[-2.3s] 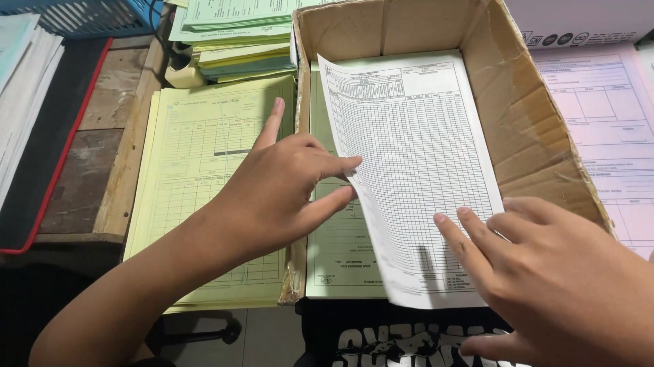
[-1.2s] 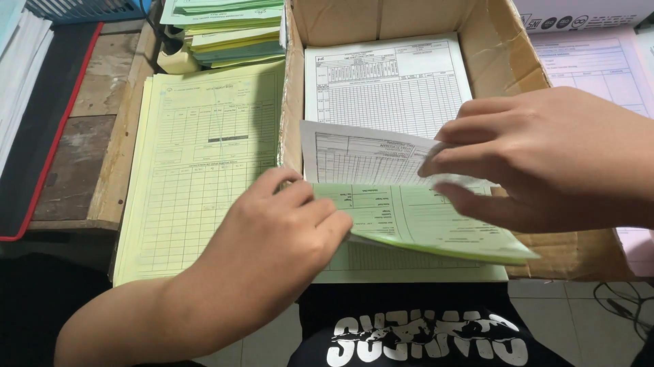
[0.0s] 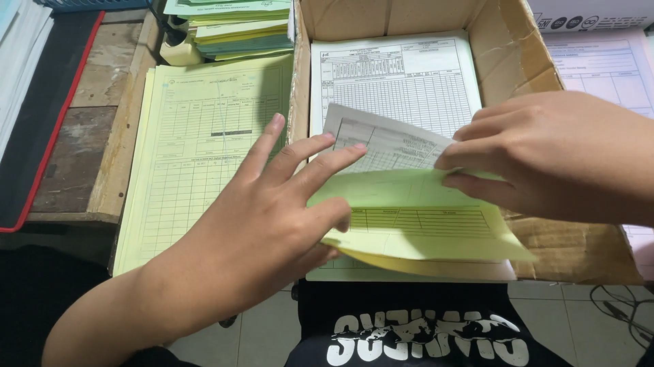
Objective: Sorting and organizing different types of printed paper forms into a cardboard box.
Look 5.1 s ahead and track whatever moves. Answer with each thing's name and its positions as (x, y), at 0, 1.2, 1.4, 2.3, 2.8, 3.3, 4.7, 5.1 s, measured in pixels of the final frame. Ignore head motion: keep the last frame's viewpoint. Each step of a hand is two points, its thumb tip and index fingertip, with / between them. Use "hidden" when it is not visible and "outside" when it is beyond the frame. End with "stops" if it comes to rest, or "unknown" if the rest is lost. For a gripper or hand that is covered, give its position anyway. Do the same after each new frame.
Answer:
white form with dense grid: (393, 133) (408, 144) stops
pale pink two-section receipt form: (608, 80) (608, 80) (608, 80) (608, 80) outside outside outside (634, 99)
left hand: (335, 256)/(327, 226) (331, 158)/(309, 69) (337, 154)/(308, 47) (610, 293)/outside outside/(585, 219) (635, 217)/(625, 190) (636, 174)/(610, 183) (578, 139)/(565, 138)
right hand: (451, 188)/(441, 172) (510, 83)/outside (516, 74)/outside (563, 293)/(555, 212) (579, 273)/(583, 234) (625, 236)/(649, 247) (613, 257)/outside (648, 222)/(637, 201)

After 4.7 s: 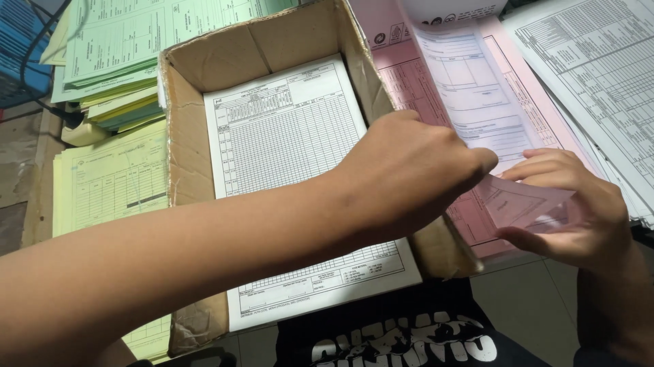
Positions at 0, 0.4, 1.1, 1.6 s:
pale pink two-section receipt form: (480, 117) (398, 122) (270, 191) (277, 194)
left hand: (467, 168)/(452, 180) (338, 177)/(338, 174) (250, 333)/(217, 294) (238, 342)/(222, 288)
right hand: (496, 238)/(518, 184) (496, 206)/(482, 189) (353, 274)/(321, 259) (390, 306)/(320, 247)

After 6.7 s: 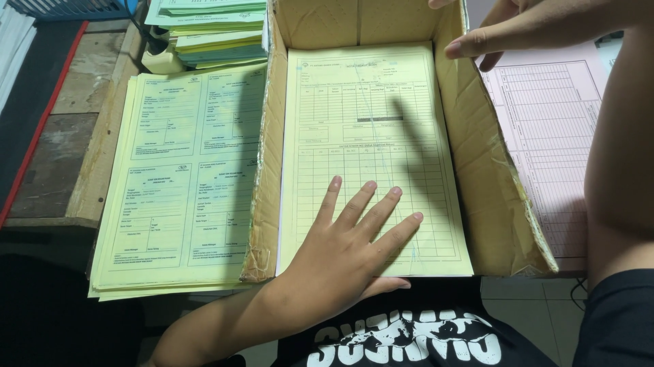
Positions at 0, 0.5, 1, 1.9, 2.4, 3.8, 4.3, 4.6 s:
green four-panel form: (209, 7) (209, 7) (209, 7) outside outside hidden hidden (302, 94)
left hand: (409, 287)/(417, 217) (411, 288)/(417, 216) outside/(400, 307) (257, 13)/(239, 14) outside unknown

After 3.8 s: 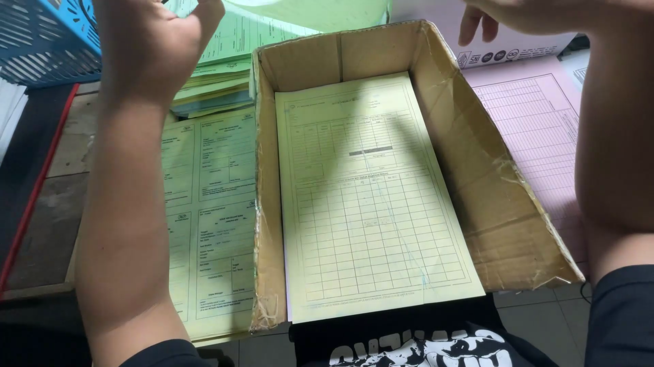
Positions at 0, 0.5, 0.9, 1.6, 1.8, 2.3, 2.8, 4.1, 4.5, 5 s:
green four-panel form: hidden hidden (300, 129) (404, 176) (413, 169) (422, 168) (407, 162) (405, 165) (406, 165) (559, 50)
right hand: (440, 40)/(431, 34) (392, 41)/(354, 11) (383, 81)/(365, 99) (448, 122)/(520, 122) (451, 111)/(545, 89) (490, 167)/(513, 170) (507, 304)/(472, 236) (511, 296)/(507, 200) (510, 298)/(508, 205) outside

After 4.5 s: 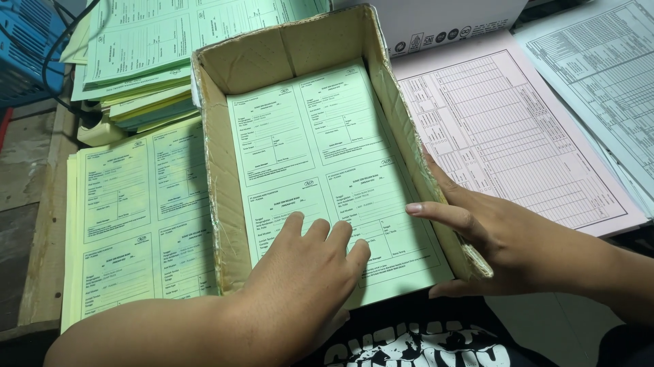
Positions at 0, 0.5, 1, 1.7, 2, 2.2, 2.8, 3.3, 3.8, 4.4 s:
green four-panel form: (325, 175) (438, 47) stops
white form with column table: (603, 87) (603, 87) (603, 87) outside outside outside outside outside (585, 102) (354, 136)
left hand: (348, 310)/(343, 262) (368, 360)/(393, 248) (619, 167)/(583, 108) (634, 128)/(629, 106) (638, 104)/outside outside outside outside (579, 40)/(561, 39) (306, 222)/(304, 204)
right hand: (437, 295)/(412, 209) (573, 204)/(557, 95) (648, 135)/outside outside outside outside outside outside outside (455, 182)/(424, 175)

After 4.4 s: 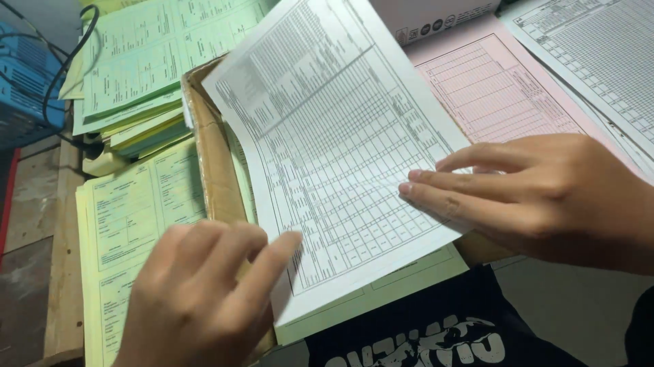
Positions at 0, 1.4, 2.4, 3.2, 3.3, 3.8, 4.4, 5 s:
white form with column table: (337, 158) (356, 212) stops
pink form with lined table: (496, 97) (496, 97) (496, 97) (518, 107) (522, 106) (523, 118) (472, 127) (362, 147)
left hand: (296, 253)/(291, 236) (258, 364)/(187, 237) (256, 347)/(193, 208) (504, 155)/(522, 122) (509, 150)/(525, 124) (501, 132)/(505, 132) (476, 111)/(459, 112) (303, 224)/(295, 176)
right hand: (441, 199)/(408, 196) (469, 197)/(431, 115) (492, 280)/(450, 138) (530, 167)/(559, 181) (540, 155)/(552, 177) (627, 100)/(628, 146) (537, 167)/(535, 152) (508, 187)/(460, 155)

